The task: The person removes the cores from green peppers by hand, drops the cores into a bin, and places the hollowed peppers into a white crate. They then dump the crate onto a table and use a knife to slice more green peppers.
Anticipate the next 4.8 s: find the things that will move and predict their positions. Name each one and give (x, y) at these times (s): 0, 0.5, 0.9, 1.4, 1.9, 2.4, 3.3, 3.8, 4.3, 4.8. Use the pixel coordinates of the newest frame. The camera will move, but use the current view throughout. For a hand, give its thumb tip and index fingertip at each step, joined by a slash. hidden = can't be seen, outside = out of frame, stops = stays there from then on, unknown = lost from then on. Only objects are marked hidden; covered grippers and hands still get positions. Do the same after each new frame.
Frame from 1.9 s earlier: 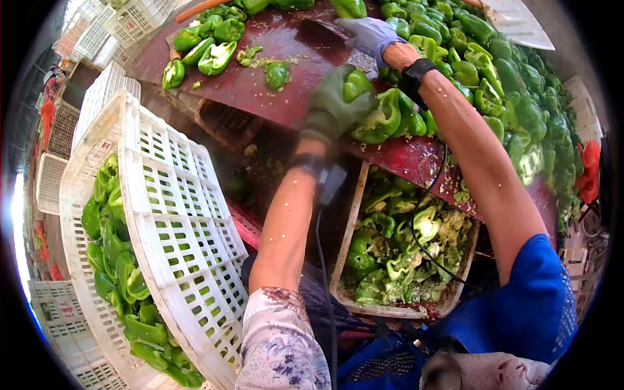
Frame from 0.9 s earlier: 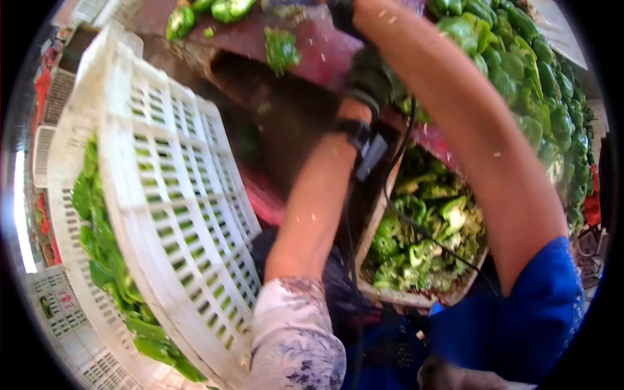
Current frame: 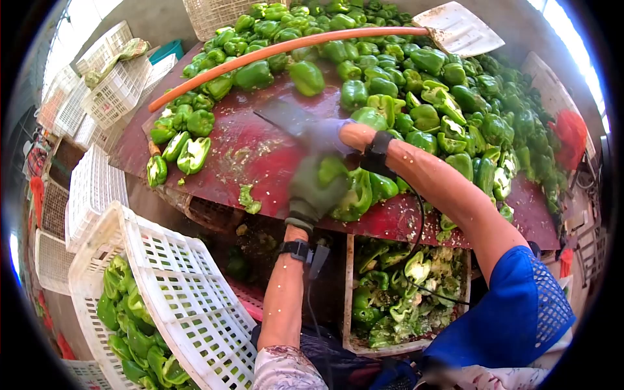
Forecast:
cleaver with wooden handle: (293, 122) (291, 110) (277, 135) (277, 135) (273, 127) (275, 126) (258, 71) (268, 85) (270, 80) (262, 103)
bright green bell pepper: (331, 172) (331, 172) (331, 171) (331, 171) hidden hidden (331, 172) (306, 167) (232, 162) (236, 144)
round green bell pepper: (306, 78) (306, 78) (306, 78) (308, 80) (311, 127) stops
dark green bell pepper: (253, 76) (253, 76) (253, 76) (253, 76) (253, 76) (253, 76) (253, 76) (247, 95) (241, 100) (247, 121)
left hand: (345, 175)/(329, 159) (340, 174)/(322, 152) (342, 176)/(326, 155) (341, 172)/(324, 153) (336, 183)/(319, 163) (331, 183)/(321, 162) (342, 175)/(324, 152) (302, 162)/(295, 150) (212, 158)/(217, 149) (227, 129)/(235, 124)
right hand: (311, 148)/(309, 144) (309, 101)/(310, 102) (287, 127)/(293, 124) (296, 74)/(284, 63) (251, 174)/(254, 167) (263, 160)/(266, 155) (283, 78)/(281, 75) (307, 96)/(289, 81) (299, 92)/(296, 87) (300, 114)/(284, 103)

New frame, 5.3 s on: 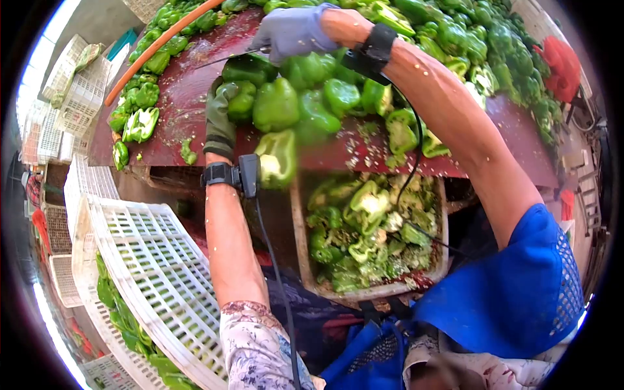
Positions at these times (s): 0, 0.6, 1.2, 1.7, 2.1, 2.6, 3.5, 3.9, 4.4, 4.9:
cleaver with wooden handle: (232, 58) (349, 112) (447, 103) (485, 104) (485, 104) (485, 104) (485, 104) (485, 104) hidden hidden
bright green bell pepper: (240, 100) (364, 121) (352, 120) (357, 132) stops
dark green bell pepper: (249, 70) (276, 89) stops
large green pepper half: (276, 158) (254, 195) (254, 195) (254, 195) (254, 195) (294, 210) (511, 270) (455, 256) (427, 252) (414, 254)
glossy green pepper half: (276, 105) (408, 175) hidden hidden hidden hidden hidden hidden hidden hidden
pale pepper core: (270, 166) hidden hidden hidden hidden hidden (520, 276) (439, 250) (420, 252) (458, 210)
left hand: (228, 86)/(235, 75) (380, 122)/(363, 107) (359, 115)/(322, 101) (192, 138)/(203, 147) (236, 196)/(233, 201) (241, 205)/(233, 209) (508, 276)/(530, 262) (449, 281)/(434, 248) (413, 272)/(412, 245) (401, 263)/(412, 242)
right hand: (274, 62)/(267, 56) (409, 143)/(385, 123) (506, 129)/(506, 118) (468, 160)/(468, 139) (406, 174)/(402, 137) (406, 169)/(402, 136) (501, 245)/(497, 221) (473, 248)/(472, 242) (441, 274)/(430, 256) (451, 238)/(451, 224)

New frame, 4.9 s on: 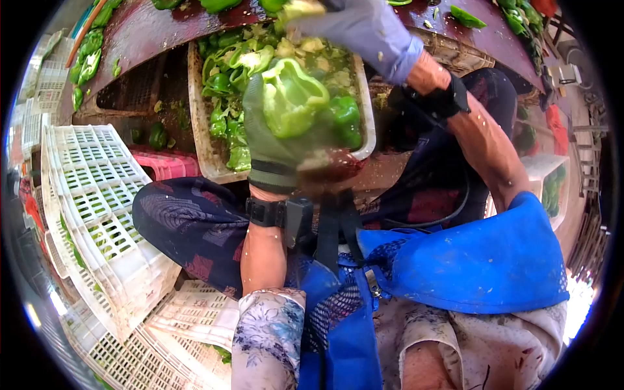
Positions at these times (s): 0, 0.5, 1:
large green pepper half: (292, 97) (278, 85) (284, 95)
left hand: (253, 96)/(284, 81) (245, 75)/(276, 54) (243, 84)/(272, 65)
right hand: (295, 38)/(281, 17) (276, 96)/(287, 101) (283, 75)/(281, 58)

